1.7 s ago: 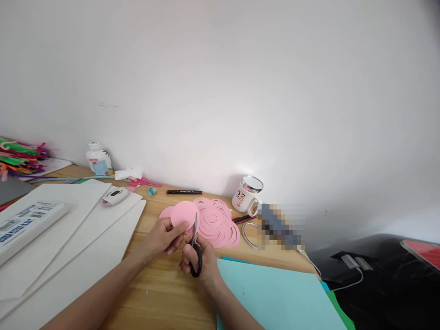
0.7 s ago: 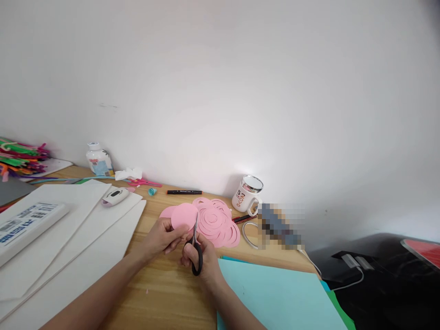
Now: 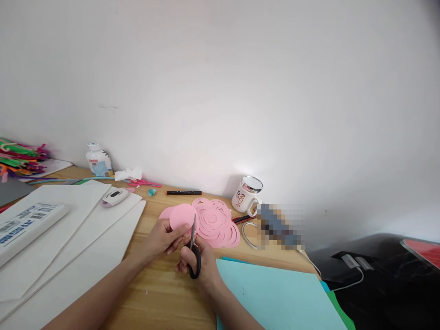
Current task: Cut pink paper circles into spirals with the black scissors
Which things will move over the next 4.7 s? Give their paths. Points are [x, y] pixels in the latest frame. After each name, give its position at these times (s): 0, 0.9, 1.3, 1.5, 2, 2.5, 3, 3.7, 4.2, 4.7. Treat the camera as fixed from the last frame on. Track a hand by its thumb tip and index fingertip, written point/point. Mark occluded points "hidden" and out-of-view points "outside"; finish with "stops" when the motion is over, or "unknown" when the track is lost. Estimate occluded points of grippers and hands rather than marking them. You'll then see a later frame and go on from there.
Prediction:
right hand: [181, 248]/[184, 247] [183, 247]/[186, 244] [181, 247]/[187, 247] [179, 249]/[184, 248] [180, 249]/[189, 235] [181, 245]/[188, 236] [178, 248]/[186, 238] [182, 245]/[189, 234] [181, 245]/[188, 234] [178, 248]/[186, 237]

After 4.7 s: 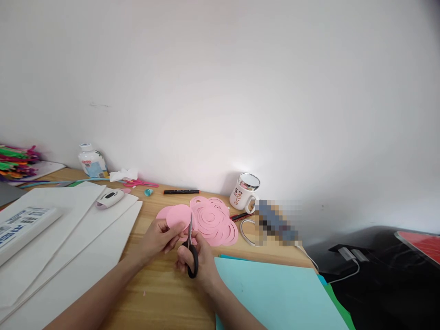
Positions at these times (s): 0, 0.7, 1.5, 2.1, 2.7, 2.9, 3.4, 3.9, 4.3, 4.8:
left hand: [187, 223]/[170, 246] [187, 228]/[171, 242] [181, 218]/[168, 236] [186, 227]/[176, 244] [185, 226]/[177, 243] [185, 224]/[172, 241] [188, 228]/[178, 245] [187, 226]/[179, 243] [184, 222]/[171, 240] [188, 225]/[180, 244]

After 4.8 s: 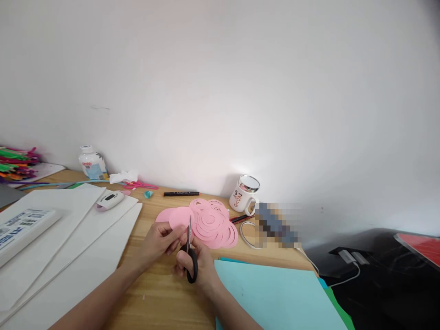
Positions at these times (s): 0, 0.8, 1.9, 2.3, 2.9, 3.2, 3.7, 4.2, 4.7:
left hand: [188, 227]/[180, 246] [188, 230]/[181, 247] [190, 230]/[178, 250] [186, 225]/[179, 245] [186, 224]/[174, 248] [189, 230]/[176, 252] [187, 228]/[180, 245] [183, 223]/[170, 243] [189, 231]/[179, 248]

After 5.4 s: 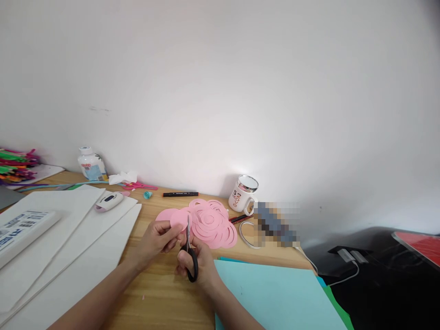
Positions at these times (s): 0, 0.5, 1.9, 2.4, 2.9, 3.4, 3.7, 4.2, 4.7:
left hand: [184, 225]/[174, 245] [186, 226]/[174, 248] [179, 220]/[166, 240] [187, 227]/[181, 246] [186, 226]/[179, 246] [179, 220]/[171, 241] [186, 226]/[174, 247] [186, 227]/[180, 245] [182, 223]/[169, 242]

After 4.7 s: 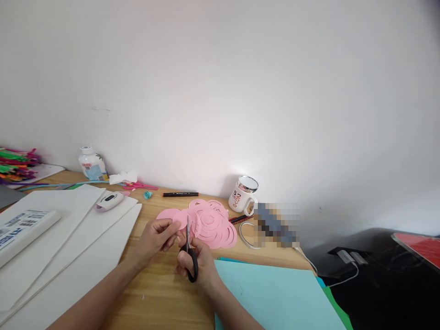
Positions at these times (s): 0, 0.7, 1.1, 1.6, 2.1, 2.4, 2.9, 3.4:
left hand: [182, 223]/[168, 242] [186, 226]/[176, 246] [187, 227]/[179, 246] [179, 220]/[166, 240] [187, 230]/[176, 247] [186, 228]/[179, 245] [179, 222]/[166, 242] [184, 224]/[169, 243]

